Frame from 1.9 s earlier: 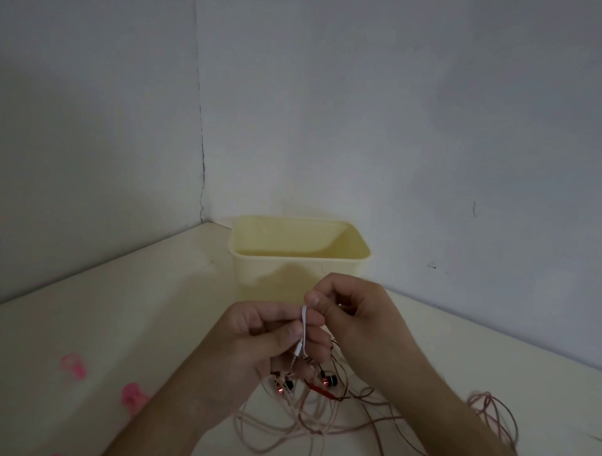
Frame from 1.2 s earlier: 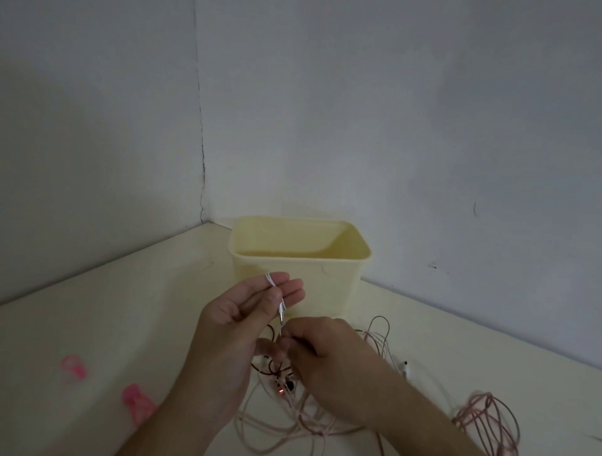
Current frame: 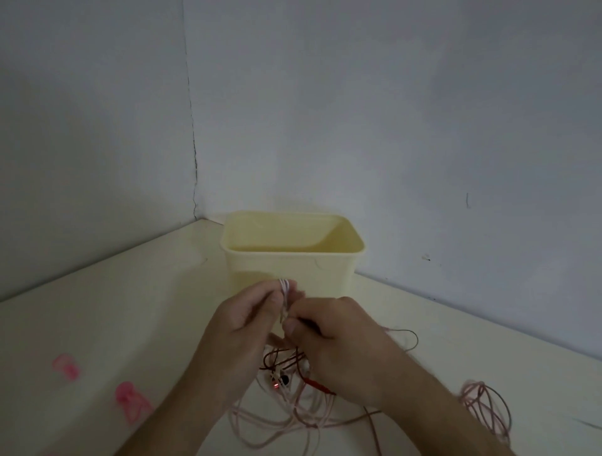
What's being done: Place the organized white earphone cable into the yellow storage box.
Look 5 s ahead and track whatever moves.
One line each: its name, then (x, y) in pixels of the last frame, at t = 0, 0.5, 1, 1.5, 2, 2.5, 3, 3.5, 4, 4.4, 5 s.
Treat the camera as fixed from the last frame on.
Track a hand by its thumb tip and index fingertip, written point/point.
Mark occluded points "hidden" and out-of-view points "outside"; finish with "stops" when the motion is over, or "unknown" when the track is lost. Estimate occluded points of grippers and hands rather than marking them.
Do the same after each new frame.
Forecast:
white earphone cable: (285, 295) (284, 283) (291, 315) (292, 324) (281, 281) (283, 293) (295, 322) (278, 310) (258, 301) stops
left hand: (276, 295)/(299, 295) (270, 290)/(295, 272) (284, 302)/(307, 318) (295, 295)/(310, 327) (273, 288)/(295, 272) (274, 296)/(303, 290) (295, 307)/(300, 336) (281, 299)/(251, 327) (268, 293)/(237, 314) (265, 289)/(236, 317) (266, 293)/(240, 312)
right hand: (291, 320)/(305, 345) (306, 302)/(310, 327) (314, 290)/(324, 315) (298, 308)/(311, 330) (298, 313)/(307, 335) (310, 300)/(313, 329) (301, 318)/(309, 330) (330, 303)/(321, 306) (338, 325)/(330, 320) (338, 301)/(334, 310) (338, 308)/(328, 307)

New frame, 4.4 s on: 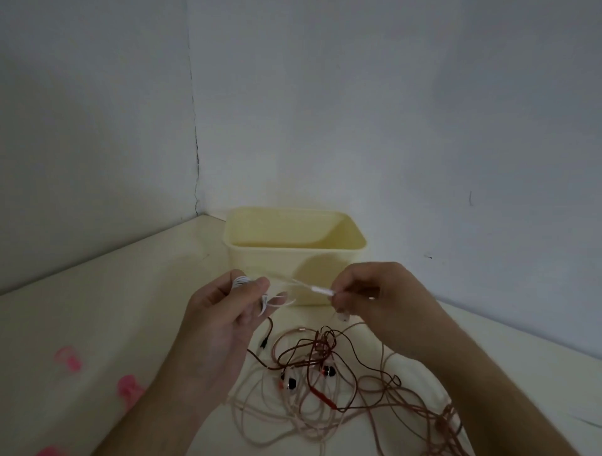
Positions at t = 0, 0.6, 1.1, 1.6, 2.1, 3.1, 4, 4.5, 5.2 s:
white earphone cable: (260, 294) (258, 295) (256, 294) (263, 306) (271, 304) (272, 304) (280, 315) (281, 273) (290, 292)
left hand: (268, 285)/(239, 311) (269, 288)/(243, 307) (275, 294)/(247, 313) (284, 315)/(249, 325) (284, 294)/(254, 315) (273, 285)/(255, 308) (290, 292)/(271, 328) (278, 287)/(297, 265) (286, 299)/(307, 288)
right hand: (340, 297)/(337, 306) (340, 304)/(331, 303) (332, 301)/(332, 323) (357, 254)/(345, 285) (345, 298)/(342, 317) (354, 283)/(332, 281) (301, 312)/(298, 321) (305, 307)/(309, 336) (313, 291)/(316, 323)

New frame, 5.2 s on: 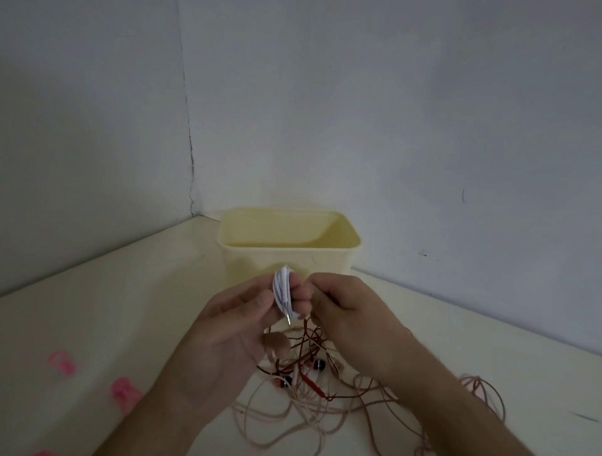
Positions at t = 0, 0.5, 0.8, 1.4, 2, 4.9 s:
white earphone cable: (283, 291) (290, 291) (292, 312) (297, 313) (292, 320) hidden
left hand: (278, 298)/(300, 287) (290, 298)/(306, 291) (297, 328)/(314, 318) (306, 329)/(316, 332) (309, 328)/(309, 332) unknown
right hand: (307, 290)/(310, 322) (296, 310)/(289, 328) (301, 308)/(305, 307) (299, 309)/(305, 311) (291, 316)/(310, 318) (124, 389)/(116, 385)

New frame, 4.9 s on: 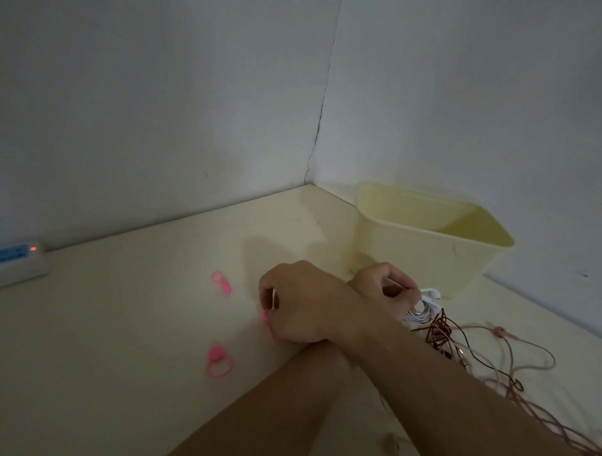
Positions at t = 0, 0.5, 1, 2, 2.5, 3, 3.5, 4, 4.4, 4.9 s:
white earphone cable: hidden hidden (414, 292) (421, 298) (422, 305) (430, 307) (453, 326) (450, 315) (443, 312) (444, 310)
pink zip tie: (222, 283) (214, 280) (433, 248) (440, 280) (431, 292) (430, 294) (448, 299) (442, 292) (436, 298) (440, 308)
right hand: (274, 318)/(268, 313) (223, 281)/(230, 276) (435, 258)/(436, 250) (448, 281)/(446, 279) (450, 277)/(447, 278) (438, 287)/(440, 285) (460, 287)/(451, 284) (451, 299)/(443, 299) (441, 299)/(435, 292) (441, 304)/(438, 286)

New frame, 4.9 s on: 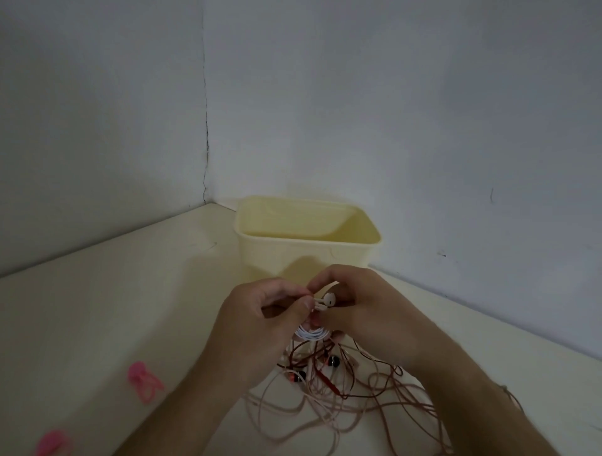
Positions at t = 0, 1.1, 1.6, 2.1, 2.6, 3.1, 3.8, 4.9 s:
white earphone cable: (314, 321) (309, 314) (301, 315) (309, 319) (315, 322) (311, 329) (308, 313) (313, 318)
pink zip tie: (314, 318) (309, 315) (302, 312) (310, 300) (315, 310) (308, 314) (313, 295) (316, 289)
left hand: (306, 300)/(315, 297) (296, 297)/(306, 303) (294, 294)/(303, 300) (301, 297)/(309, 300) (307, 322)/(319, 304) (301, 325)/(313, 296) (307, 300)/(305, 279) (308, 293)/(317, 297)
right hand: (311, 316)/(307, 298) (321, 306)/(317, 290) (305, 312)/(309, 310) (318, 297)/(320, 304) (325, 293)/(324, 305) (320, 302)/(315, 313) (319, 283)/(314, 281) (327, 285)/(319, 277)

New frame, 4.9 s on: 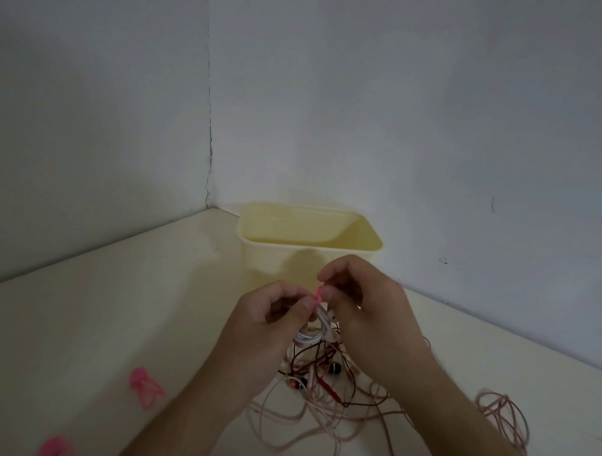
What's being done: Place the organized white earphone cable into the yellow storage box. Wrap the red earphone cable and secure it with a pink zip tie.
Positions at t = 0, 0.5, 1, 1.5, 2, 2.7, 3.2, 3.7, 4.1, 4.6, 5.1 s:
white earphone cable: (314, 325) (315, 327) (316, 325) (336, 267) hidden hidden hidden hidden hidden hidden hidden
pink zip tie: (318, 296) (317, 297) (322, 300) (357, 266) hidden hidden hidden hidden hidden hidden hidden
red earphone cable: (322, 370) (322, 370) (322, 370) (322, 370) (322, 370) (322, 370) (321, 371) (335, 341) (327, 363) (323, 368) (316, 343)
pale pink earphone cable: (300, 411) (300, 411) (300, 411) (300, 411) (300, 411) (300, 411) (310, 408) (344, 371) (341, 400) (329, 406) (335, 383)
left hand: (310, 300)/(319, 304) (308, 299)/(321, 305) (316, 301)/(324, 302) (279, 268)/(272, 229) (280, 281)/(279, 281) (291, 313)/(299, 312) (307, 319)/(317, 328) (299, 315)/(315, 319) (315, 331)/(300, 347) (322, 344)/(323, 352) (294, 295)/(305, 300)
right hand: (329, 292)/(321, 284) (326, 290)/(321, 295) (322, 294)/(328, 303) (351, 266)/(357, 261) (367, 268)/(354, 258) (344, 378)/(332, 383) (332, 329)/(336, 342) (380, 277)/(380, 287) (374, 321)/(354, 335) (333, 346)/(327, 342) (369, 345)/(360, 354)

